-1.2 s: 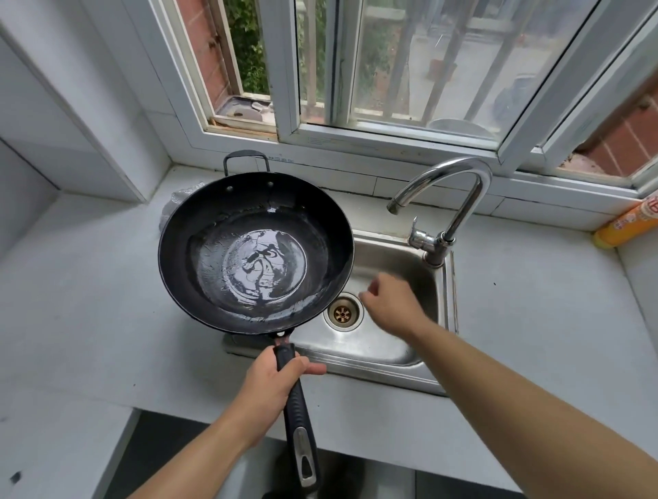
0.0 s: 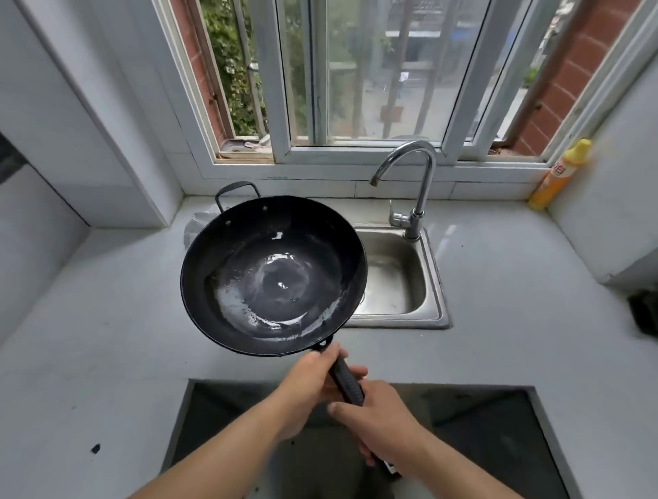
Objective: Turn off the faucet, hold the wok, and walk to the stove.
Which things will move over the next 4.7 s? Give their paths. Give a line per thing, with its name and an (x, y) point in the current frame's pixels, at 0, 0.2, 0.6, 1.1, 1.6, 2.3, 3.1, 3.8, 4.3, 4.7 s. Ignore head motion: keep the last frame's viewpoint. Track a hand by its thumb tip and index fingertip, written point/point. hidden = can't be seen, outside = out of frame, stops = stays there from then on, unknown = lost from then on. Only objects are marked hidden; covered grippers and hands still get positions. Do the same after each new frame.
black wok with long handle: (273, 278) (272, 298) (326, 358) outside outside hidden hidden hidden hidden hidden
left hand: (339, 343)/(347, 360) (336, 377)/(340, 395) (393, 486)/outside outside outside unknown
right hand: (334, 407)/(344, 415) (317, 455)/(327, 464) outside outside outside unknown

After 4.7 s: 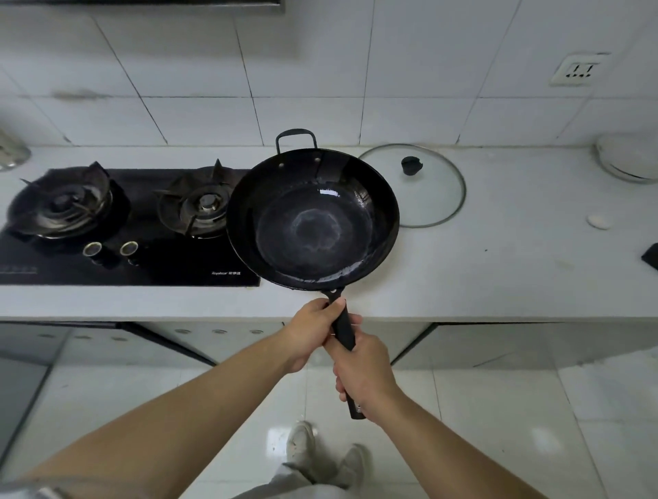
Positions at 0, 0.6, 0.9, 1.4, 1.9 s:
black wok with long handle: (313, 222) (312, 228) (310, 234) stops
left hand: (342, 298)/(346, 313) (327, 299)/(335, 312) (324, 303)/(332, 315) (321, 306)/(329, 316) (317, 310)/(325, 322)
right hand: (326, 330)/(331, 349) (310, 321)/(312, 343) (305, 325)/(305, 345) (302, 329)/(303, 342) (296, 339)/(298, 348)

